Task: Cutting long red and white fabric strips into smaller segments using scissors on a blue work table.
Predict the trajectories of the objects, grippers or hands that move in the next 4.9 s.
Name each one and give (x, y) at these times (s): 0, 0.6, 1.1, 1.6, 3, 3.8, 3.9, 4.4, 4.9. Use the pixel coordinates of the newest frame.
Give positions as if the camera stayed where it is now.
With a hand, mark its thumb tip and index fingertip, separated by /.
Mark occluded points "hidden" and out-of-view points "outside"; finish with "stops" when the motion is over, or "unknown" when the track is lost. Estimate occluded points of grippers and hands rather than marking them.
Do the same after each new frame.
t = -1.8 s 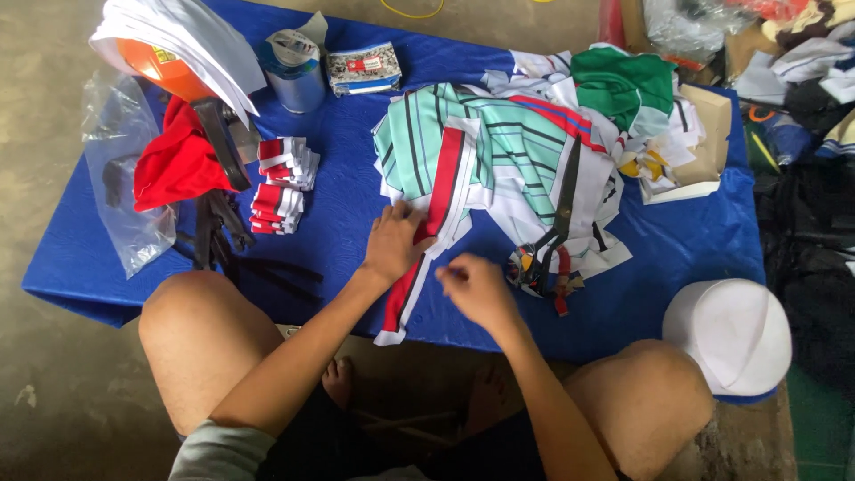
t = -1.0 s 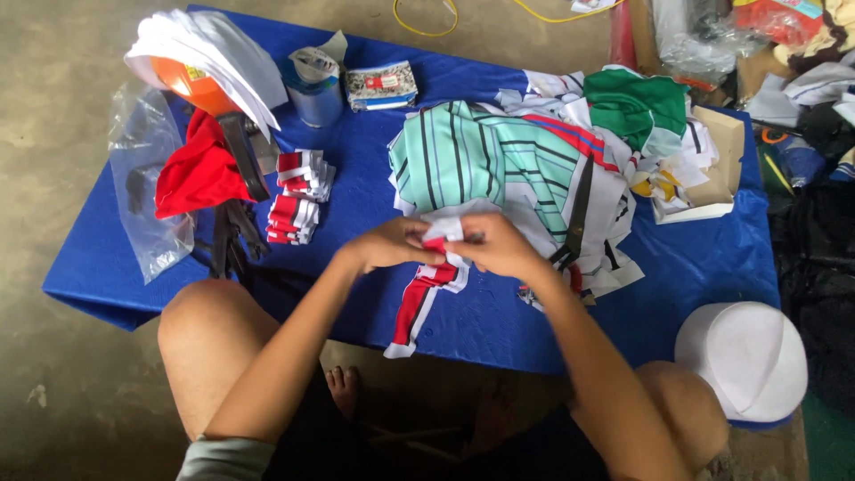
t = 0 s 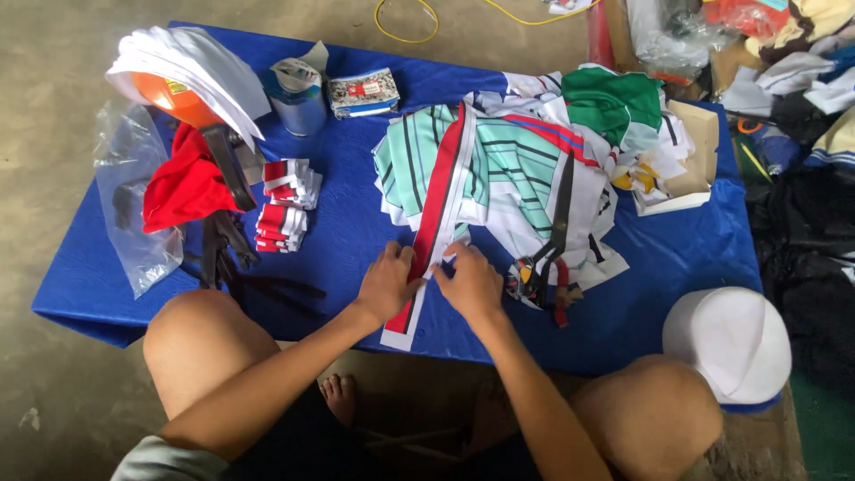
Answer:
long red and white fabric strip: (436, 224) (449, 229) (454, 222) (453, 225) (443, 222) (455, 222) (462, 221) (463, 223) (436, 177)
large black scissors with cloth-wrapped handles: (557, 235) (557, 235) (558, 228) (558, 230) (454, 369) (460, 315) (462, 312) (460, 318) (442, 252)
left hand: (421, 283)/(411, 264) (436, 282)/(419, 260) (464, 306)/(475, 297) (457, 258)/(441, 240) (457, 222)/(461, 223) (460, 227)/(465, 220) (466, 230)/(466, 240) (466, 235)/(461, 256) (430, 172)/(433, 190)
right hand: (433, 268)/(445, 258) (525, 265)/(540, 279) (542, 267)/(559, 273) (536, 268)/(547, 276) (475, 444)/(444, 449) (465, 390)/(444, 391) (460, 389)/(444, 385) (447, 393)/(437, 399) (469, 316)/(438, 341)

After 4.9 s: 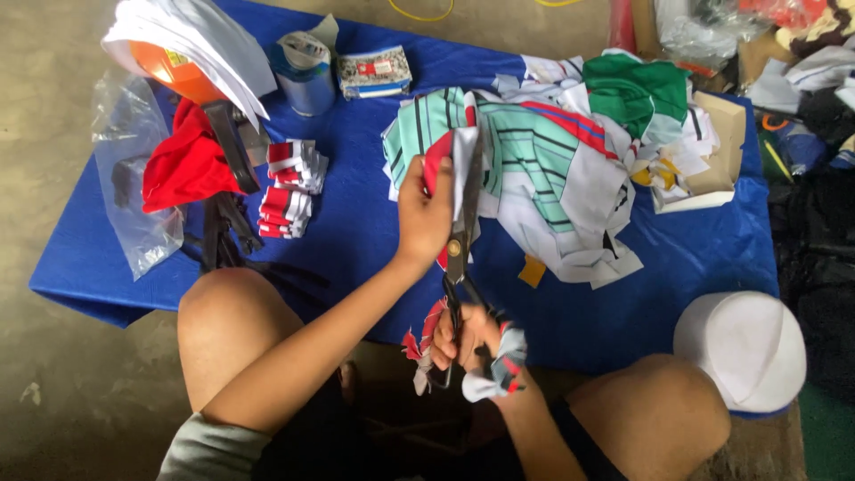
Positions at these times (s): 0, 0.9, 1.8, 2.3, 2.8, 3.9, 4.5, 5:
long red and white fabric strip: (449, 167) (464, 123) (482, 100) (462, 119) (465, 157) (449, 152) (436, 163) (433, 174)
large black scissors with cloth-wrapped handles: (454, 249) (474, 273) hidden hidden hidden (460, 280) (453, 280) (449, 282)
left hand: (442, 162)/(445, 181) (435, 71)/(462, 82) (472, 81)/(471, 158) (448, 71)/(456, 125) (451, 102)/(471, 134) (466, 125)/(471, 117) (466, 132)/(457, 132) (450, 146)/(444, 154)
right hand: (477, 315)/(443, 338) (504, 384)/(424, 326) unknown

